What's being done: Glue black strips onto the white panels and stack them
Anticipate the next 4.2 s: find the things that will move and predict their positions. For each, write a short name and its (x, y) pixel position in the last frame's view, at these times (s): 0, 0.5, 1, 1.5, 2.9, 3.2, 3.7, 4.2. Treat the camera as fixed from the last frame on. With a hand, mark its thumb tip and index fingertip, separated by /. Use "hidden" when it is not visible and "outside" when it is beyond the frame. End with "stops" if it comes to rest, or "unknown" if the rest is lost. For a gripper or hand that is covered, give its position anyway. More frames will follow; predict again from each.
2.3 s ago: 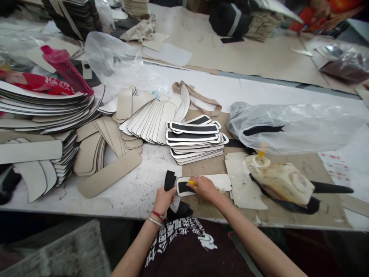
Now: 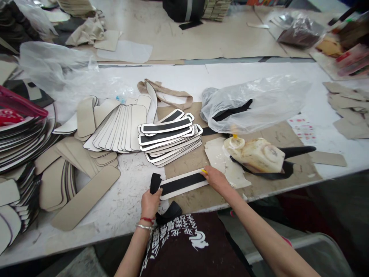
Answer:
yellow-handled glue brush: (205, 172) (211, 173) (217, 171) (219, 176) (228, 197) (230, 196) stops
white panel: (183, 184) (183, 184) (190, 184) (180, 192) (186, 208) (190, 206) (195, 202) (192, 200)
single black strip: (183, 183) (185, 183) (186, 183) (184, 185) (185, 193) (187, 193) (189, 192) (189, 190)
bunch of black strips: (155, 184) (155, 184) (155, 184) (144, 188) (145, 196) (146, 195) stops
left hand: (161, 189)/(160, 195) (162, 189)/(160, 196) (162, 189)/(160, 195) (154, 192)/(152, 199) (157, 201)/(155, 202) (159, 199)/(157, 198) (161, 199)/(159, 197) (162, 198)/(161, 194)
right hand: (202, 172)/(204, 173) (208, 175)/(210, 175) (213, 171)/(214, 173) (209, 172)/(214, 178) (211, 186)/(213, 185) (215, 184)/(214, 186) (216, 185)/(216, 184) (215, 181)/(218, 186)

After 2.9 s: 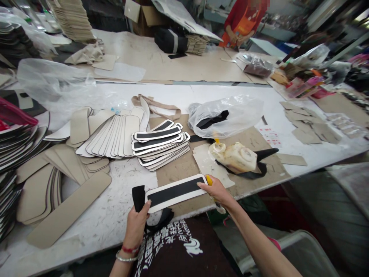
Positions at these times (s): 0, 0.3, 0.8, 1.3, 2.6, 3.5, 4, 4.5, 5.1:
yellow-handled glue brush: (214, 192) (216, 191) (218, 192) (216, 191) (215, 208) (204, 186) (199, 182) (200, 199) (204, 181)
left hand: (150, 201)/(148, 204) (152, 199)/(150, 200) (154, 199)/(151, 200) (155, 198)/(154, 196) (152, 203)/(150, 200) stops
right hand: (200, 184)/(201, 183) (202, 181)/(202, 184) (203, 181)/(204, 183) (203, 179)/(206, 184) (200, 190)/(203, 194) (200, 185)/(198, 181) (197, 182)/(197, 182) (198, 195)/(194, 193) (198, 184)/(199, 178)

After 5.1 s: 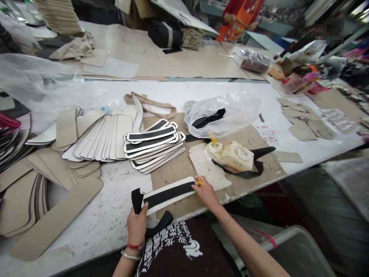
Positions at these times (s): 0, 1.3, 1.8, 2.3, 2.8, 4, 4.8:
yellow-handled glue brush: (200, 182) (198, 182) (209, 196) (214, 203) (209, 195) (210, 203) (209, 198)
white panel: (169, 195) (169, 194) (170, 197) (176, 199) (174, 202) (172, 202) (170, 199)
single black strip: (169, 195) (169, 194) (170, 197) (176, 199) (174, 202) (172, 202) (170, 199)
bunch of black strips: (137, 201) (137, 200) (132, 202) (135, 205) (130, 207) (128, 208) (125, 207)
left hand: (147, 203)/(144, 205) (147, 203)/(145, 202) (146, 205)/(145, 204) (146, 208)/(148, 210) (143, 208)/(143, 206) (144, 214)/(149, 206) (139, 210)/(144, 206)
right hand: (194, 186)/(195, 180) (193, 185)/(197, 181) (195, 187)/(200, 188) (199, 188)/(202, 193) (197, 195)/(203, 201) (198, 185)/(202, 189) (197, 184)/(200, 188)

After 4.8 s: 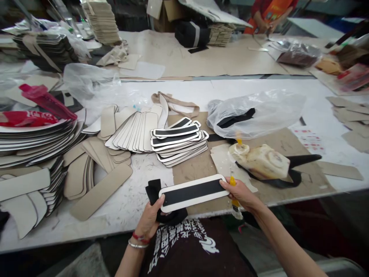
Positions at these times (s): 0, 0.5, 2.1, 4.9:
yellow-handled glue brush: (235, 199) (235, 195) (204, 143) (207, 171)
white panel: (194, 192) (193, 194) (175, 132) (173, 125)
single black strip: (194, 192) (193, 194) (175, 131) (173, 125)
bunch of black strips: (153, 192) (158, 188) (142, 133) (141, 152)
stack of blank white panels: (134, 132) (134, 132) (134, 132) (143, 127)
left hand: (166, 196)/(169, 194) (172, 197)/(171, 190) (154, 134)/(151, 141) (149, 137)/(145, 139)
right hand: (222, 182)/(224, 187) (224, 178)/(226, 184) (209, 120)/(205, 127) (199, 166)/(197, 176)

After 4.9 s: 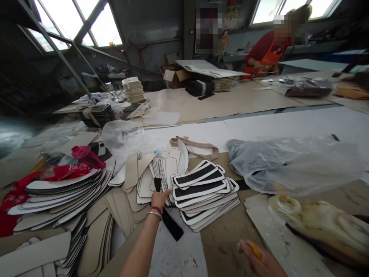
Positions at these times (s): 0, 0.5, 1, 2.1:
yellow-handled glue brush: (254, 250) (257, 255) (261, 260) (273, 269)
bunch of black strips: (163, 209) (159, 203) hidden (169, 274)
stack of blank white panels: (164, 174) (169, 178) hidden outside

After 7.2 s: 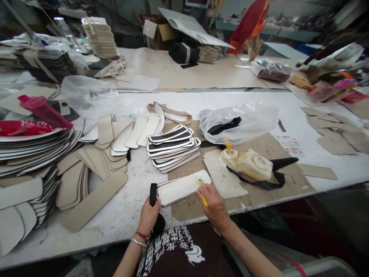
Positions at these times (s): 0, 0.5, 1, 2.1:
yellow-handled glue brush: (203, 195) (177, 200) (185, 194) (194, 191)
bunch of black strips: hidden (153, 197) hidden (176, 201)
right hand: (197, 195)/(195, 194) (177, 198)/(175, 202) (185, 192)/(183, 195) (181, 195)/(185, 196)

